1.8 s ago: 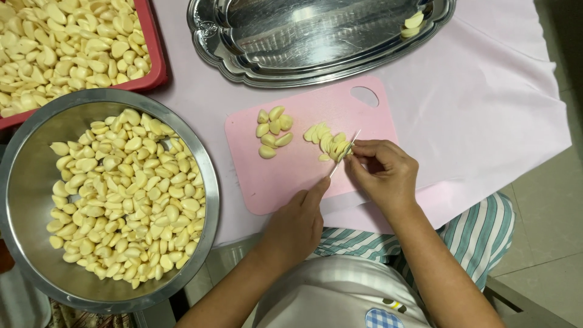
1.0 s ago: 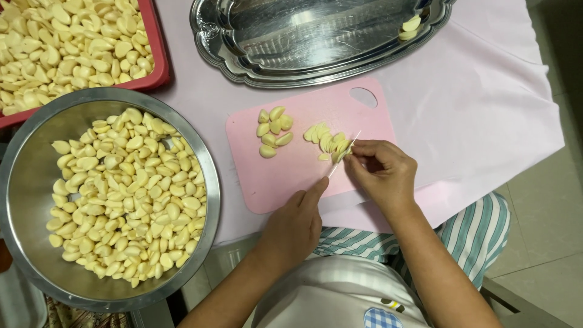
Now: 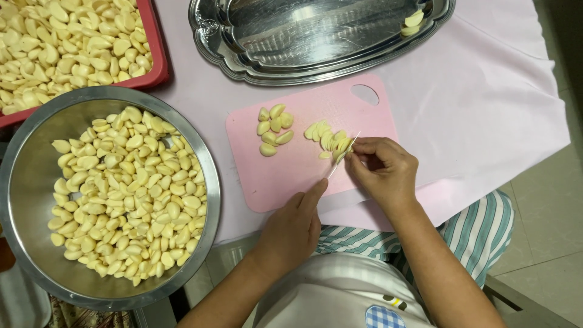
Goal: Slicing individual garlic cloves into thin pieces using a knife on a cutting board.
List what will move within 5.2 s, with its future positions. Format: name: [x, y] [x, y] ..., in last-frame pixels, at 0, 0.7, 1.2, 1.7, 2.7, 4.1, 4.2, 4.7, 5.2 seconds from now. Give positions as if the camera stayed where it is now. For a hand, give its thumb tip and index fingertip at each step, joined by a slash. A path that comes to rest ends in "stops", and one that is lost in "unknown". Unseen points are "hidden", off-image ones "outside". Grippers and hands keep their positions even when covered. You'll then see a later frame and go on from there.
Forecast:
small knife: [335, 166] [338, 162] [340, 157] [342, 155] [333, 167] [327, 159] [325, 161] [319, 173] [326, 161]
peeled garlic clove: [349, 149] [349, 149] [348, 149] [349, 148] [351, 149] [411, 20] stops
peeled garlic clove: [284, 138] [284, 138] [284, 138] [284, 138] [284, 138] [284, 138] [284, 138] [295, 146] [352, 150]
left hand: [313, 213]/[323, 182] [318, 208]/[325, 180] [320, 203]/[329, 174] [324, 199]/[333, 170] [314, 210]/[323, 180] [305, 199]/[315, 171] stops
right hand: [349, 154]/[354, 150] [348, 152]/[353, 149] [349, 152]/[353, 149] [348, 151]/[352, 148] [349, 154]/[352, 146] [370, 57]/[367, 36] [325, 106]/[314, 94] [294, 153]/[289, 134] [341, 164]/[347, 142]

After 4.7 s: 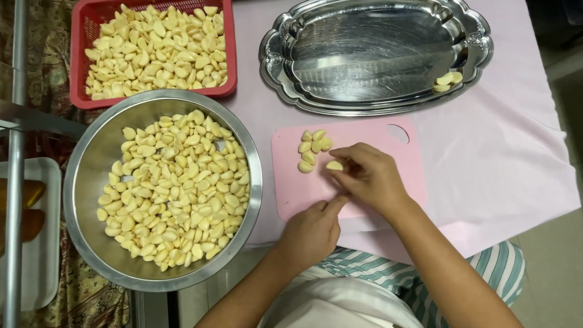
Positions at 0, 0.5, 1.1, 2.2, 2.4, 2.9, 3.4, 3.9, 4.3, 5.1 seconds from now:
small knife: [352, 193] [360, 183] [365, 185] stops
peeled garlic clove: [334, 166] [381, 179] [384, 180] [377, 176] stops
left hand: [336, 216]/[346, 196] [335, 216]/[348, 194] [342, 218]/[353, 195] [343, 222]/[354, 198] [343, 221]/[354, 197] [343, 224]/[353, 201] [341, 226]/[351, 203] [339, 227]/[349, 204] [338, 228]/[349, 206] [345, 222]/[355, 201]
right hand: [331, 172]/[331, 155] [370, 189]/[378, 171] [378, 189]/[384, 173] [374, 182]/[382, 175] stops

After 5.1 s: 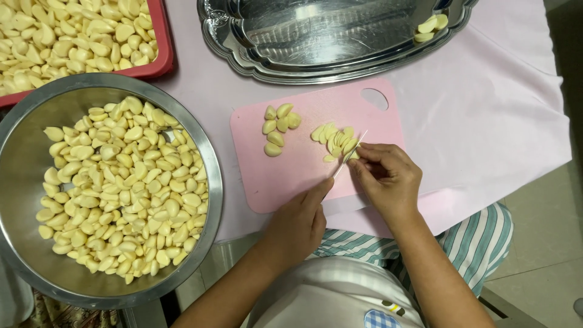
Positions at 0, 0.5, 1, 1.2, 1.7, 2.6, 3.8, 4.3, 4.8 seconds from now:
left hand: [321, 207]/[331, 181] [321, 205]/[332, 178] [319, 211]/[328, 184] [318, 214]/[327, 186] [319, 210]/[328, 183] [323, 208]/[330, 180] [316, 214]/[326, 184] [322, 206]/[332, 180] [328, 199]/[337, 171]

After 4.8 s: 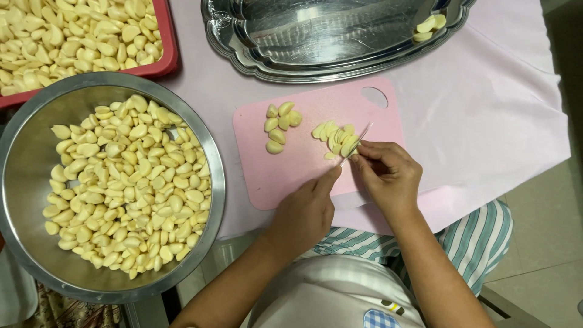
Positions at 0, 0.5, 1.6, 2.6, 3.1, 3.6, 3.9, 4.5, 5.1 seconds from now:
small knife: [347, 155] [335, 168] [343, 164] [348, 157] [342, 162] [337, 171] [340, 168] [346, 160] [347, 157]
left hand: [328, 195]/[337, 168] [317, 205]/[324, 178] [323, 206]/[332, 179] [328, 198]/[338, 169] [320, 208]/[330, 179] [315, 216]/[324, 186] [317, 213]/[326, 183] [325, 202]/[336, 174] [328, 201]/[337, 171]

